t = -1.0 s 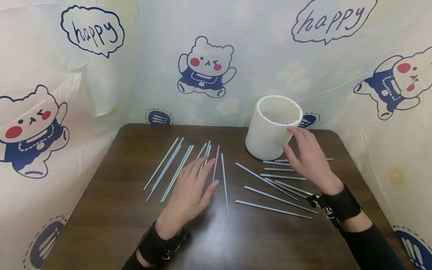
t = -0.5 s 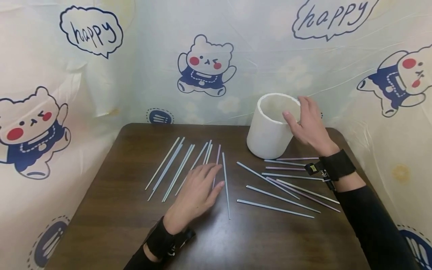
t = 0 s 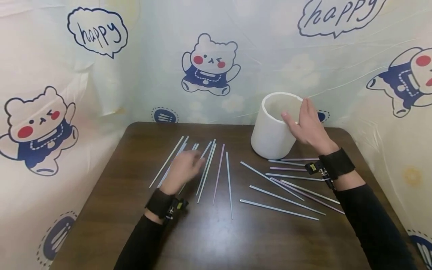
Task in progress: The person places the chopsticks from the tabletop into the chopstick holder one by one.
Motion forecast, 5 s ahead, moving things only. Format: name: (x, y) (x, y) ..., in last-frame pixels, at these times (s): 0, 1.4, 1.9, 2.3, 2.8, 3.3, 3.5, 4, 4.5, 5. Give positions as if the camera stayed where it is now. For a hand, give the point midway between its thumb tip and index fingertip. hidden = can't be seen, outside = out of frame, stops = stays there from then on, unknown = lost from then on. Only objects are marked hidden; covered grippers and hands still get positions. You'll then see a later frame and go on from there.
pale green chopstick: (167, 162) (173, 138) (171, 79) (222, 41) (277, 69) (271, 86) (267, 90) (266, 98) (266, 100) (288, 110)
left hand: (200, 158) (168, 142) (166, 82) (222, 42) (277, 54) (270, 85) (267, 91) (266, 101) (267, 104) (242, 94)

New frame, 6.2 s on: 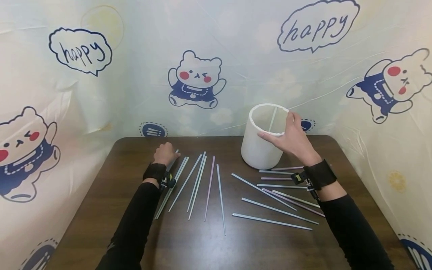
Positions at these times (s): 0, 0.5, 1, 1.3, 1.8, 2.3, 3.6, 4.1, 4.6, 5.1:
light blue chopstick: (171, 161) (166, 154) (174, 117) (200, 98) (255, 75) (271, 99) (268, 116) stops
light blue chopstick: (168, 186) (168, 186) (168, 186) (168, 186) (168, 186) (168, 186) (168, 186) (168, 186) (170, 175) (171, 171)
left hand: (173, 157) (169, 146) (173, 89) (192, 58) (251, 31) (274, 70) (266, 102) (239, 120) (181, 145) (172, 162)

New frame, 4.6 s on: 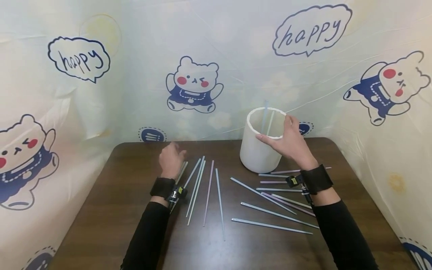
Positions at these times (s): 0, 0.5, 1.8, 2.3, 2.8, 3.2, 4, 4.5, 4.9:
light blue chopstick: (165, 181) (169, 176) (178, 81) (221, 58) (252, 72) (251, 72) (259, 106) (261, 113) (262, 115)
left hand: (180, 149) (171, 166) (177, 75) (215, 54) (250, 68) (249, 68) (259, 94) (260, 106) (259, 109)

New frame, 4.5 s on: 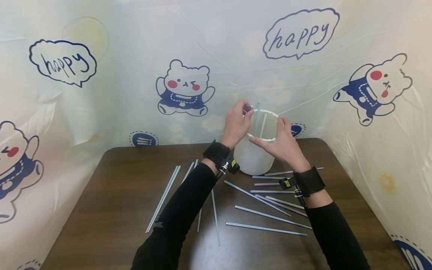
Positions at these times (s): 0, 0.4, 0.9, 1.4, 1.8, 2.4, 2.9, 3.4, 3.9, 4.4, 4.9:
light blue chopstick: (252, 116) (254, 117) (249, 120) (269, 139) stops
light blue chopstick: (161, 199) (161, 199) (161, 199) (161, 199) (161, 199) (161, 199) (165, 186) (165, 169) (154, 144) (153, 117) (158, 95)
left hand: (252, 108) (251, 111) (249, 113) (216, 125) (189, 147) (170, 172) (172, 174) (165, 163) (159, 141) (157, 114) (160, 91)

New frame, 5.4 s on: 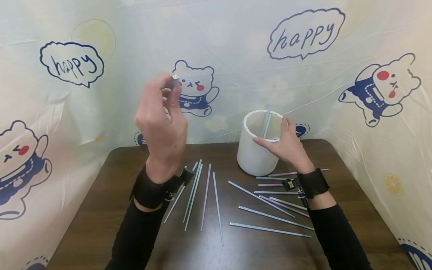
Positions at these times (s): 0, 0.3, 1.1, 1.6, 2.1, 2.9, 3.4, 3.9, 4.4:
light blue chopstick: (174, 83) (179, 77) (211, 70) (237, 69) (248, 74) (252, 98) (251, 114) (251, 125) (252, 129)
left hand: (174, 78) (178, 71) (213, 68) (239, 65) (251, 69) (255, 95) (253, 112) (252, 123) (252, 129)

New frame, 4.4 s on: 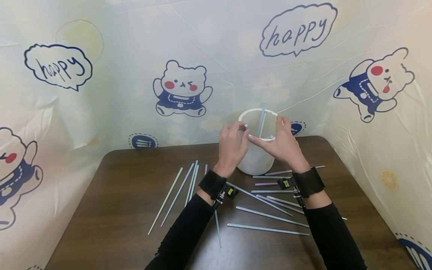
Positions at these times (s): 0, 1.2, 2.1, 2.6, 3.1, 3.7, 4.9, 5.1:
pale green chopstick: (165, 201) (165, 201) (171, 183) (167, 163) (159, 129) (157, 112) (220, 116) (230, 120)
left hand: (247, 128) (183, 139) (178, 172) (170, 158) (164, 121) (164, 99) (219, 102) (226, 105)

